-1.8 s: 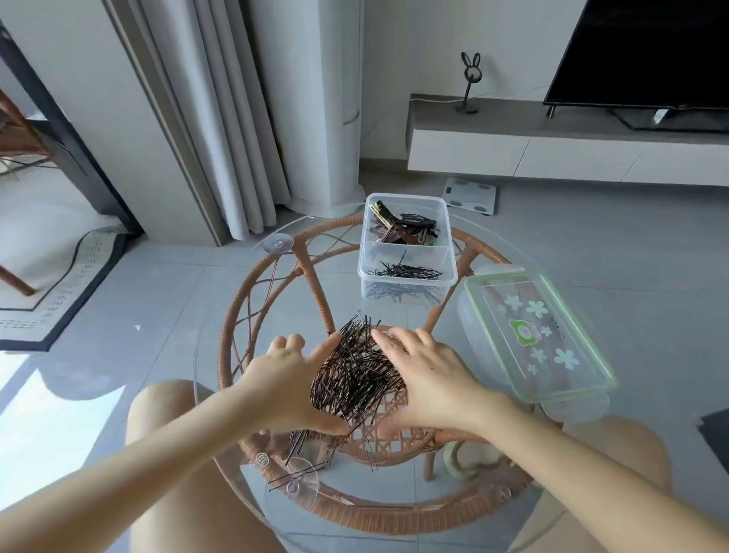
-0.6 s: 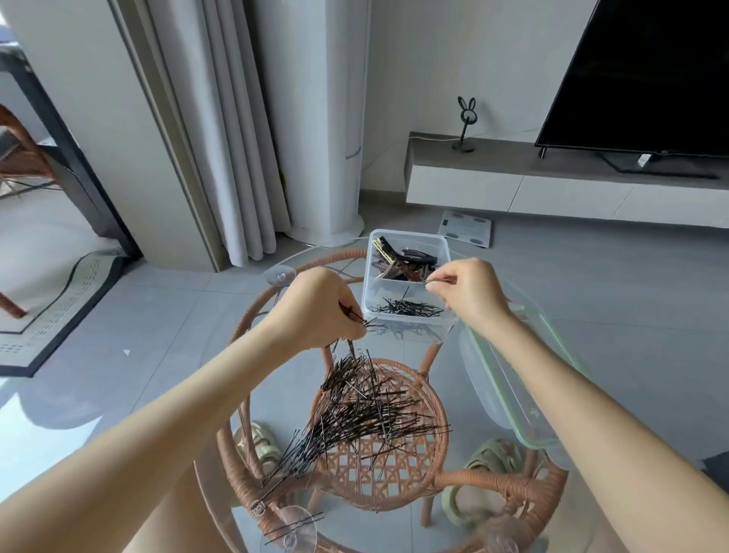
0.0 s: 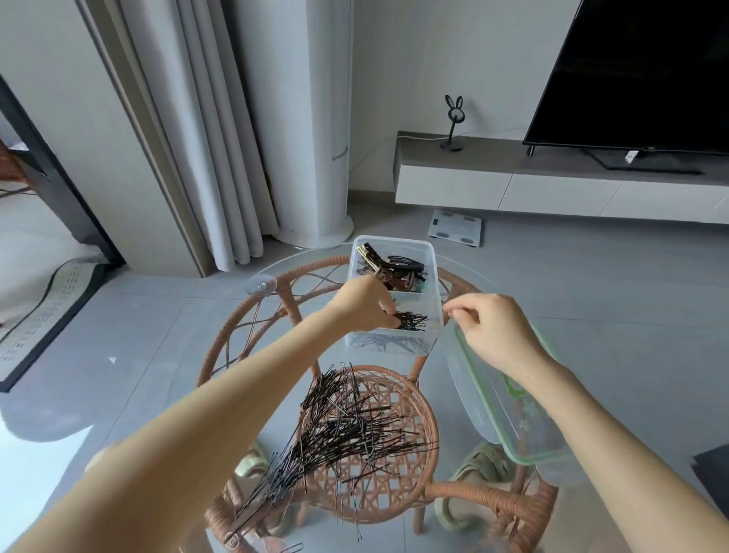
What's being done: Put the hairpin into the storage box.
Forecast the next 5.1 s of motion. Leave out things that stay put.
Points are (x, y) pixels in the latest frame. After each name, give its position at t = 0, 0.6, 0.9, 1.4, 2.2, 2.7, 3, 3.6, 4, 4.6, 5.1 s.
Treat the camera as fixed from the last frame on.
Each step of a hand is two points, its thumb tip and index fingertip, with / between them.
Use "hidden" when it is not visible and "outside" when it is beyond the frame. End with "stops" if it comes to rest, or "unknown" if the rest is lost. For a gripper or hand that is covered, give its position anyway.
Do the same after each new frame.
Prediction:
bunch of black hairpins: (347, 431) (337, 424) (335, 417) (342, 402) (336, 350) (407, 308) (407, 320) (334, 434) (333, 429) (360, 454) (331, 449)
left hand: (397, 319)/(395, 309) (343, 480)/(306, 405) (328, 435)/(322, 423) (327, 406)/(325, 396) (331, 360)/(331, 352) (401, 303)/(398, 300) (395, 316)/(407, 299) (286, 439)/(286, 389) (324, 401)/(300, 356) (348, 405)/(368, 407) (308, 489)/(291, 424)
right hand: (456, 308)/(442, 303) (346, 466)/(335, 370) (346, 435)/(334, 413) (371, 391)/(364, 386) (377, 309)/(375, 305) (455, 298)/(448, 295) (449, 319)/(441, 315) (375, 382)/(380, 353) (349, 442)/(341, 410) (414, 410)/(393, 403) (371, 411)/(348, 406)

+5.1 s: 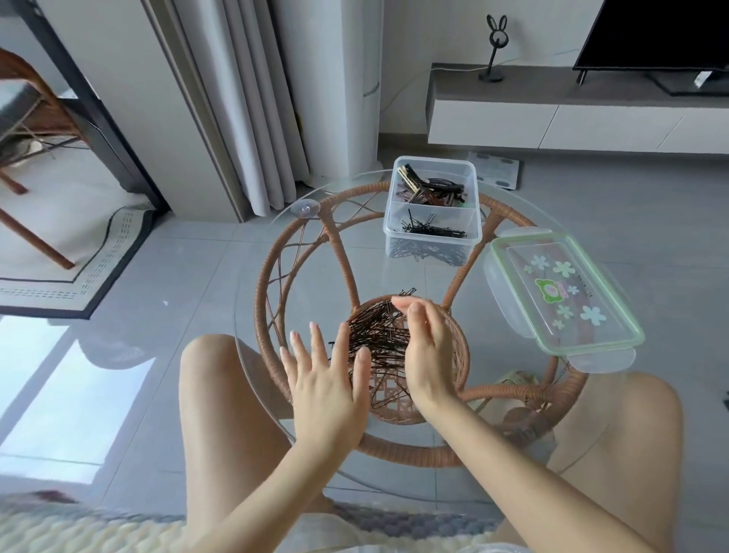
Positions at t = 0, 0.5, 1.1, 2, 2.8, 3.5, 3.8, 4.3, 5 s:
bunch of black hairpins: (378, 336) (406, 351) (396, 357) (405, 327) (394, 343) (394, 343) (394, 343) (394, 343) (389, 330)
left hand: (364, 352)/(343, 315) (382, 297)/(388, 298) (386, 415)/(388, 316) (390, 311)/(399, 297) (385, 233)/(389, 223) (429, 206)/(433, 206) (419, 204)/(435, 197) (380, 417)/(376, 303) (378, 350)/(366, 283)
right hand: (416, 302)/(394, 299) (405, 317)/(388, 312) (402, 397)/(406, 316) (423, 311)/(414, 298) (449, 199)/(448, 193) (488, 190)/(472, 190) (479, 207)/(466, 204) (433, 378)/(446, 343) (403, 363)/(419, 293)

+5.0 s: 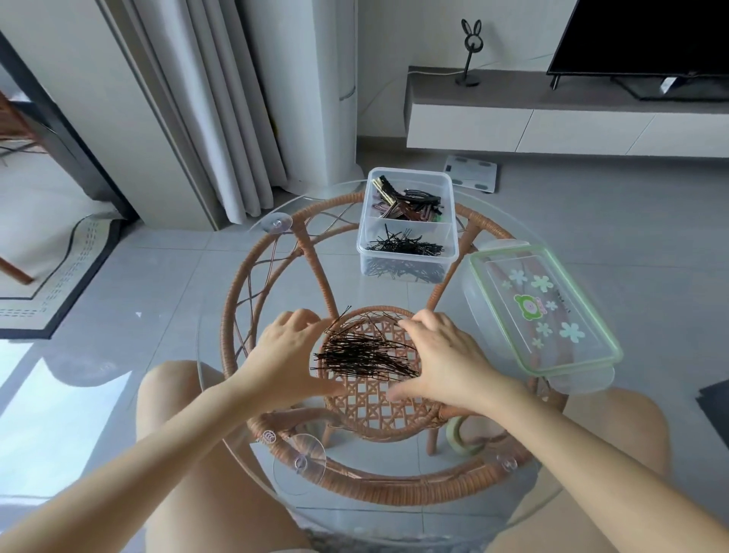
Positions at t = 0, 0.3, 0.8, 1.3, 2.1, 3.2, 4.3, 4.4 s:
bunch of black hairpins: (364, 355) (363, 355) (358, 336) (359, 357) stops
left hand: (352, 380)/(339, 306) (360, 356)/(359, 336) (338, 325)/(342, 317) (334, 274)/(340, 270) (400, 213)/(391, 216) (324, 301)/(317, 289) (348, 369)/(349, 322) (362, 389)/(350, 322)
right hand: (378, 393)/(396, 314) (375, 359)/(373, 341) (398, 326)/(392, 323) (425, 213)/(425, 212) (446, 208)/(444, 227) (405, 339)/(416, 320) (386, 376)/(377, 325) (381, 394)/(369, 317)

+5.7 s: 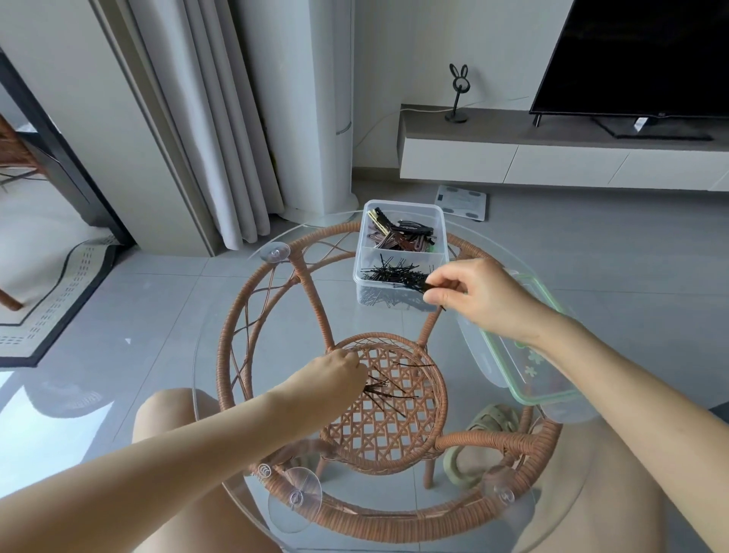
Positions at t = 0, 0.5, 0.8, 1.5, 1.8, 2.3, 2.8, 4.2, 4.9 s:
bunch of black hairpins: (374, 388) (369, 378) (364, 295) (402, 274) stops
left hand: (351, 376)/(361, 367) (345, 373)/(349, 372) (364, 306)/(356, 308) (383, 255)/(394, 244) (334, 336)/(343, 325) (364, 333)/(379, 316) (357, 367)/(391, 342) (378, 237)/(374, 243) (386, 359)/(387, 349)
right hand: (421, 294)/(420, 295) (394, 268)/(411, 278) (423, 233)/(446, 256) (443, 294)/(452, 315) (436, 350)/(421, 337) (403, 357)/(385, 342) (343, 401)/(393, 365) (401, 262)/(418, 264) (410, 380)/(412, 382)

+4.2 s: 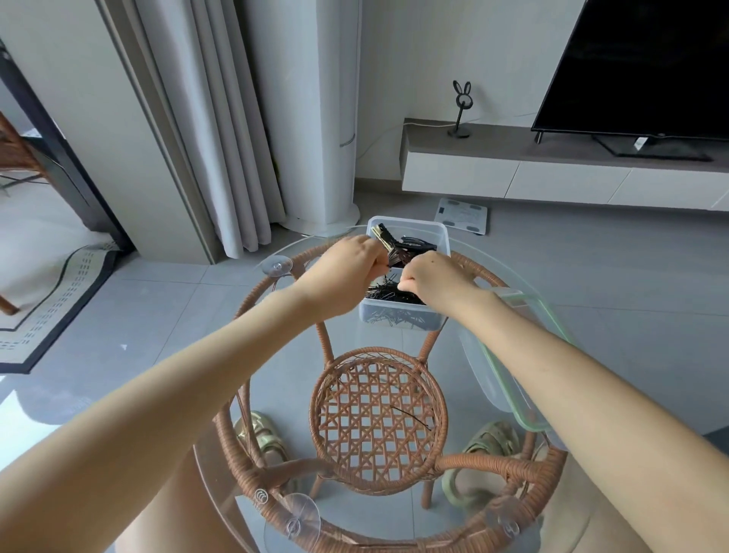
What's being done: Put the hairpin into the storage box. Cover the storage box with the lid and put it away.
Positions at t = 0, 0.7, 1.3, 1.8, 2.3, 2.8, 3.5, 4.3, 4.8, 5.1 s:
clear plastic storage box: (406, 271) (406, 271) (406, 271) (407, 272) (393, 328) (400, 359) stops
green-rimmed lid with flower print: (526, 363) (526, 363) (526, 363) (541, 354) (560, 371) (526, 262) (410, 265) (401, 331) (398, 336) (401, 338)
bunch of black hairpins: (391, 293) (391, 293) (391, 293) (391, 293) (356, 343) (350, 364) (350, 364) hidden hidden hidden
left hand: (383, 256)/(378, 262) (388, 380)/(389, 370) (386, 298)/(399, 304) (374, 293)/(365, 291) (323, 306)/(337, 297) (342, 280)/(349, 269) (328, 273)/(336, 270) (311, 336)/(306, 342) (323, 351)/(312, 360) (324, 352)/(318, 358)
right hand: (404, 280)/(422, 284) (412, 403)/(414, 405) (433, 267)/(442, 288) (473, 373)/(510, 335) (546, 452)/(534, 420) (629, 220)/(591, 219) (476, 273)/(477, 267) (505, 331)/(470, 308) (474, 322)/(465, 308) (477, 326)/(469, 310)

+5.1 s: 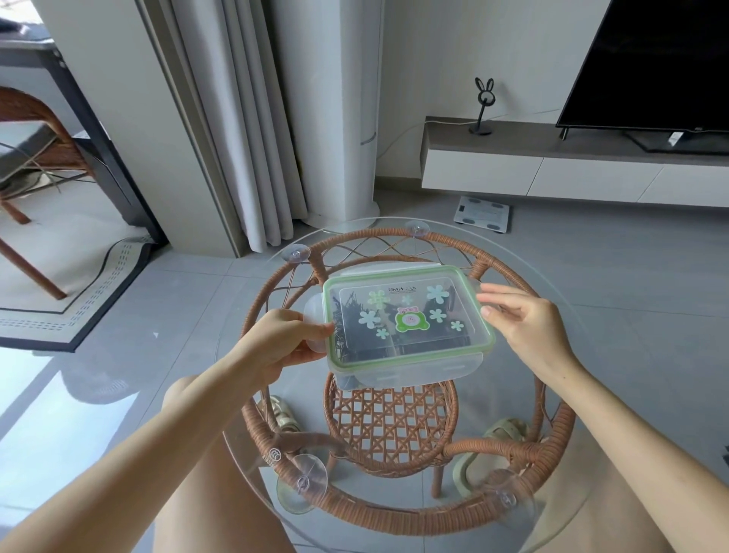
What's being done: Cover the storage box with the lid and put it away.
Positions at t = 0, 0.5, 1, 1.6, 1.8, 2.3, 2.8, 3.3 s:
clear plastic storage box: (407, 331) (407, 331) (405, 332) (404, 321) (395, 325) (397, 338) (395, 343) (355, 367)
green-rimmed lid with flower print: (408, 316) (405, 316) (405, 317) (404, 312) (395, 315) (397, 328) (395, 334) (355, 355)
left hand: (336, 327)/(330, 333) (339, 331)/(326, 338) (336, 322)/(320, 357) (342, 305)/(318, 346) (341, 281)/(321, 324) (359, 310)/(307, 341) (352, 320)/(332, 370) (325, 353)/(312, 378)
right hand: (483, 309)/(476, 294) (470, 308)/(474, 294) (467, 308)/(502, 324) (465, 315)/(478, 329) (457, 337)/(472, 364) (434, 317)/(479, 341) (431, 332)/(464, 360) (390, 377)/(394, 421)

